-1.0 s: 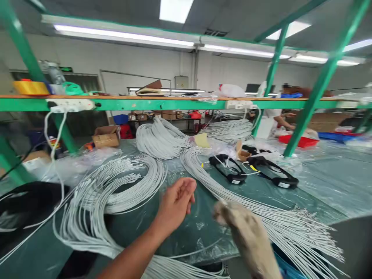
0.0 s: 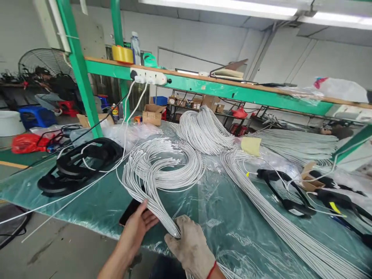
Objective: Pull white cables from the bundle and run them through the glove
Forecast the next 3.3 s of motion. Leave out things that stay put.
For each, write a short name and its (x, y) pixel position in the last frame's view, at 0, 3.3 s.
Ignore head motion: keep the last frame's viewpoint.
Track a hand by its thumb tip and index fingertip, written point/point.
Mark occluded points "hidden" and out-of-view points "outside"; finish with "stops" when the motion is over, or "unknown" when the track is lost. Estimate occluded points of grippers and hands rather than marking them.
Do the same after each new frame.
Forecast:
long bundle of white cables: (158, 211) (155, 171)
left hand: (149, 199)/(153, 202) (150, 173)/(146, 170)
right hand: (169, 239)/(172, 232) (234, 242)/(233, 232)

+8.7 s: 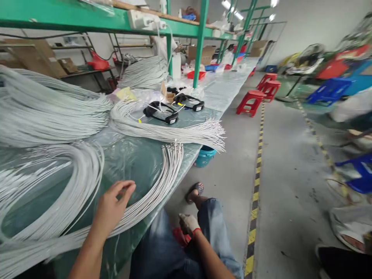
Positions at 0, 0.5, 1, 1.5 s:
left hand: (135, 186)/(135, 188) (104, 247)/(108, 242) (96, 237)/(99, 232) (89, 237)/(97, 229)

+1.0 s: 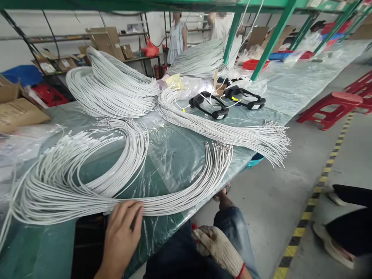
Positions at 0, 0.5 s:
right hand: (194, 230)/(195, 246) (211, 198)/(172, 209)

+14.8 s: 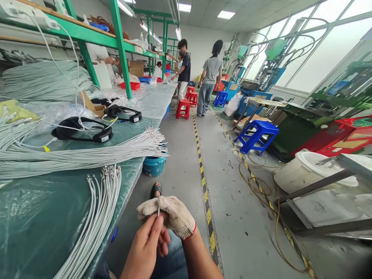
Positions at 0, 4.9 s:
single white cable: (159, 211) outside
left hand: (163, 218)/(168, 233) outside
right hand: (162, 197)/(143, 216) (169, 184)/(166, 184)

